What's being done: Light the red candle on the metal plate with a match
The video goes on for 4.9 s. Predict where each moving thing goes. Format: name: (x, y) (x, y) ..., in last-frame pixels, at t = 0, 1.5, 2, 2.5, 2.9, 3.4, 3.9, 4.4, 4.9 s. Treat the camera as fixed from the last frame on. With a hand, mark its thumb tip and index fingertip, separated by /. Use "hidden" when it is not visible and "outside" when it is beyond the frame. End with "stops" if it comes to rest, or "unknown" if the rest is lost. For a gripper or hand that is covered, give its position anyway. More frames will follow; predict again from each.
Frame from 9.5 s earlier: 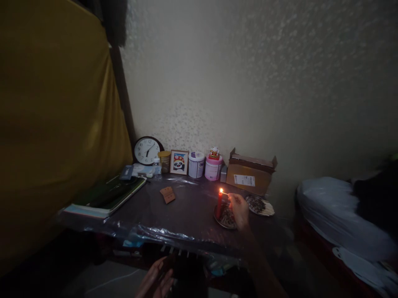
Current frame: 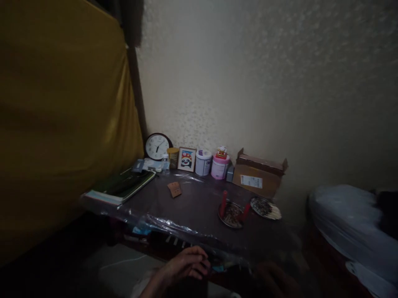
small brown matchbox: (175, 190) (171, 188) (177, 211) (181, 243) (192, 251) stops
right hand: (253, 268)/(252, 271) (172, 192)/(176, 190) (185, 216)/(186, 205) (187, 255)/(189, 234) (195, 262)/(197, 238) (196, 259)/(197, 238) (195, 259)/(195, 240) (194, 257)/(195, 241) (200, 252)/(200, 240)

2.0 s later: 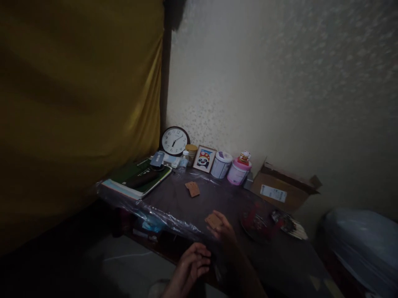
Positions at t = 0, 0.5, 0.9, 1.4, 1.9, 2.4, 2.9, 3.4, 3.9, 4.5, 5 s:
small brown matchbox: (214, 222) (230, 266) (244, 277) (244, 275) (243, 275) (241, 274) (240, 273) (244, 289) (240, 288) (239, 292) (238, 293)
left hand: (202, 257)/(203, 250) (215, 259)/(220, 254) (225, 263)/(230, 256) (226, 263)/(230, 254) (225, 264)/(228, 250) (225, 262)/(227, 247) (223, 262)/(228, 250) (229, 272)/(237, 267) (225, 270)/(235, 272) (224, 271)/(234, 278) (224, 273)/(235, 278)
right hand: (217, 226)/(214, 213) (226, 276)/(225, 250) (235, 285)/(234, 256) (235, 281)/(233, 255) (236, 281)/(233, 258) (232, 278)/(232, 258) (241, 274)/(236, 257) (242, 268)/(240, 274) (242, 272)/(237, 274) (239, 279)/(233, 278) (239, 280)/(231, 278)

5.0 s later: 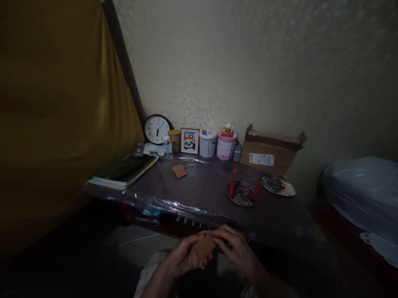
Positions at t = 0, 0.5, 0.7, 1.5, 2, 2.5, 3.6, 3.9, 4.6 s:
small brown matchbox: (205, 247) (204, 247) (205, 248) (203, 247) (202, 247) (201, 247) (200, 226) stops
left hand: (202, 235)/(213, 237) (202, 235)/(212, 239) (204, 237)/(213, 240) (201, 236)/(212, 243) (201, 236)/(212, 237) (200, 235)/(211, 230) (195, 223)/(197, 213) stops
right hand: (215, 238)/(208, 237) (215, 238)/(209, 241) (215, 238)/(213, 244) (214, 240)/(211, 244) (215, 240)/(213, 245) (221, 238)/(217, 243) (212, 237)/(215, 240) stops

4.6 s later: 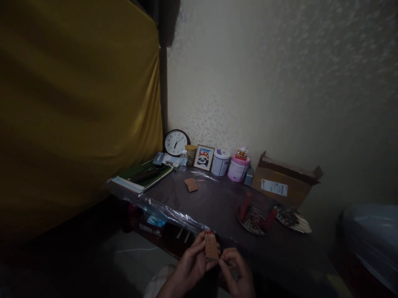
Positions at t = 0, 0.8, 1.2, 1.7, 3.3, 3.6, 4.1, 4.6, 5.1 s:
small brown matchbox: (211, 247) (212, 250) (213, 248) (212, 247) (220, 254) (220, 256) (222, 255) (224, 257) (219, 250)
wooden match: (220, 257) hidden hidden hidden hidden hidden (229, 248) (233, 254) (241, 239)
left hand: (205, 242)/(209, 232) (207, 243)/(211, 237) (207, 242)/(211, 237) (212, 253)/(212, 236) (215, 261)/(216, 250) (214, 262)/(216, 252) (213, 254)/(215, 244) (215, 252)/(216, 244) (211, 250)/(213, 245)
right hand: (222, 262)/(222, 264) (220, 261)/(222, 264) (220, 260)/(222, 263) (219, 258)/(222, 261) (237, 264)/(230, 255) (235, 269)/(227, 257) (237, 262)/(232, 255) (241, 262)/(236, 256) (252, 245)/(247, 242)

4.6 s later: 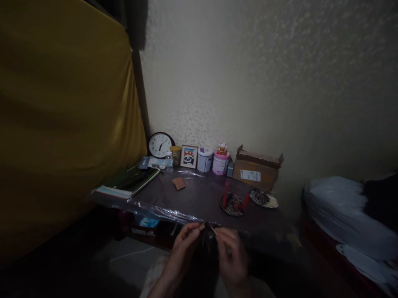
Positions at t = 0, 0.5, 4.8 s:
small brown matchbox: (205, 233) (202, 229) (181, 181)
wooden match: (212, 229) (220, 218) hidden
left hand: (198, 230)/(199, 225) (196, 230)/(197, 226) (177, 235)/(182, 229)
right hand: (218, 233)/(213, 230) (227, 221)/(224, 220) unknown

